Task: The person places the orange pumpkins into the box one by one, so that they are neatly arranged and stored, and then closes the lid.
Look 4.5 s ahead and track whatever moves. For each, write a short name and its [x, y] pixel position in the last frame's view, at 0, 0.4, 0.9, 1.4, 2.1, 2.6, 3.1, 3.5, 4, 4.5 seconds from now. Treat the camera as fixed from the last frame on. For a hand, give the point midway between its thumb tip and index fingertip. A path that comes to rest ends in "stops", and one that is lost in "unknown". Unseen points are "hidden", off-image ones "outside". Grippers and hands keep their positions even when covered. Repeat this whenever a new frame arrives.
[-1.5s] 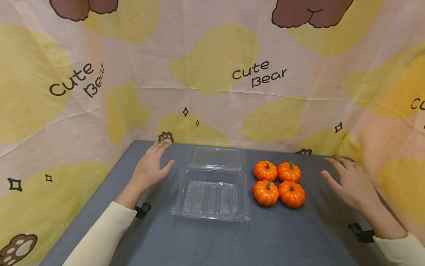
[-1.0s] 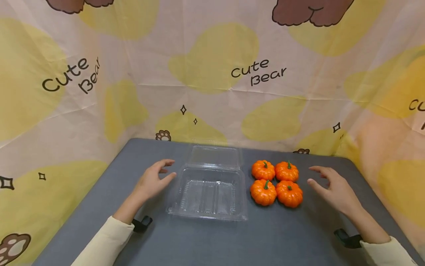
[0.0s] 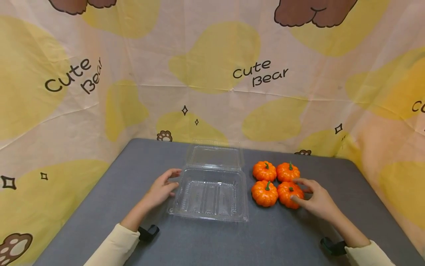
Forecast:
small orange pumpkin: [291, 195] [290, 195] [291, 196] [295, 193] [287, 186] [271, 182] [253, 179] [237, 178] [220, 187] [208, 195]
right hand: [289, 189] [287, 191] [289, 192] [294, 189] [286, 182] [270, 178] [252, 177] [236, 175] [217, 184] [204, 192]

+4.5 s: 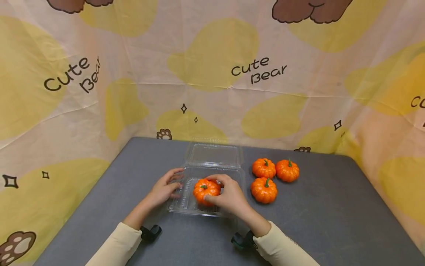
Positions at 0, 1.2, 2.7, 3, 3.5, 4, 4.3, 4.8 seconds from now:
small orange pumpkin: [207, 192] [193, 197] stops
right hand: [203, 189] [189, 195] [192, 187] [202, 182] [224, 175] [247, 172] [257, 176] [262, 183]

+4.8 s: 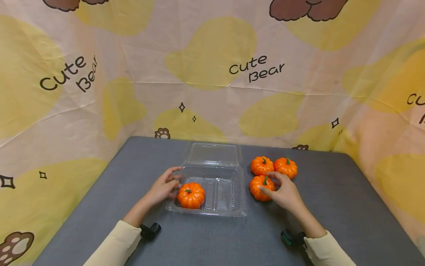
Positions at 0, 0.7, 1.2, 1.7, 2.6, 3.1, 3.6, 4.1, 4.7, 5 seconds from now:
small orange pumpkin: [262, 188] [262, 188] [263, 184] [253, 178] [221, 193] [219, 197] stops
right hand: [261, 181] [261, 184] [262, 180] [252, 175] [218, 192] [214, 196] [214, 197] [215, 197] [217, 195] [218, 190]

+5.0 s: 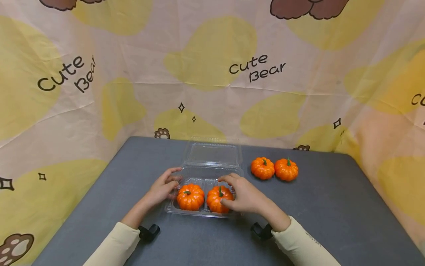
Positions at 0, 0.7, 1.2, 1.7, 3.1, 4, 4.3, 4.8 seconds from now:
right hand: [218, 191] [237, 166] [263, 151] [281, 151] [286, 162] [290, 163] [291, 161] [286, 157]

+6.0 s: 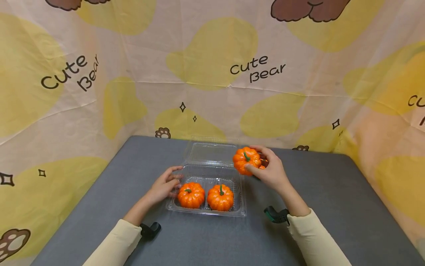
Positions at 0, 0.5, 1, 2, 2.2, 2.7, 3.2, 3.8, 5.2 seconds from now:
small orange pumpkin: [247, 161] [231, 162] [216, 166] [201, 171] [199, 171] [197, 171] [196, 170] [196, 171] [196, 174]
right hand: [245, 157] [229, 158] [211, 163] [196, 171] [193, 170] [192, 170] [193, 169] [192, 168] [193, 172]

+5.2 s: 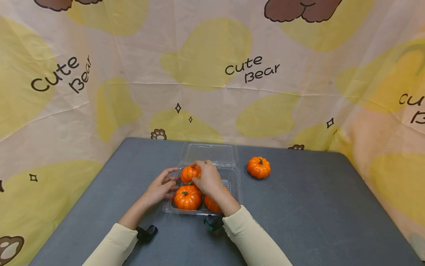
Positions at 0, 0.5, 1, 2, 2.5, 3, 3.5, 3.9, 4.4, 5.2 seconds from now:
small orange pumpkin: [259, 168] [259, 168] [259, 168] [259, 168] [259, 168] [259, 167] [259, 168] [259, 167] [257, 165] [249, 159]
right hand: [189, 173] [190, 171] [199, 165] [240, 151] [252, 155] [257, 159] [258, 162] [258, 162] [257, 160] [249, 156]

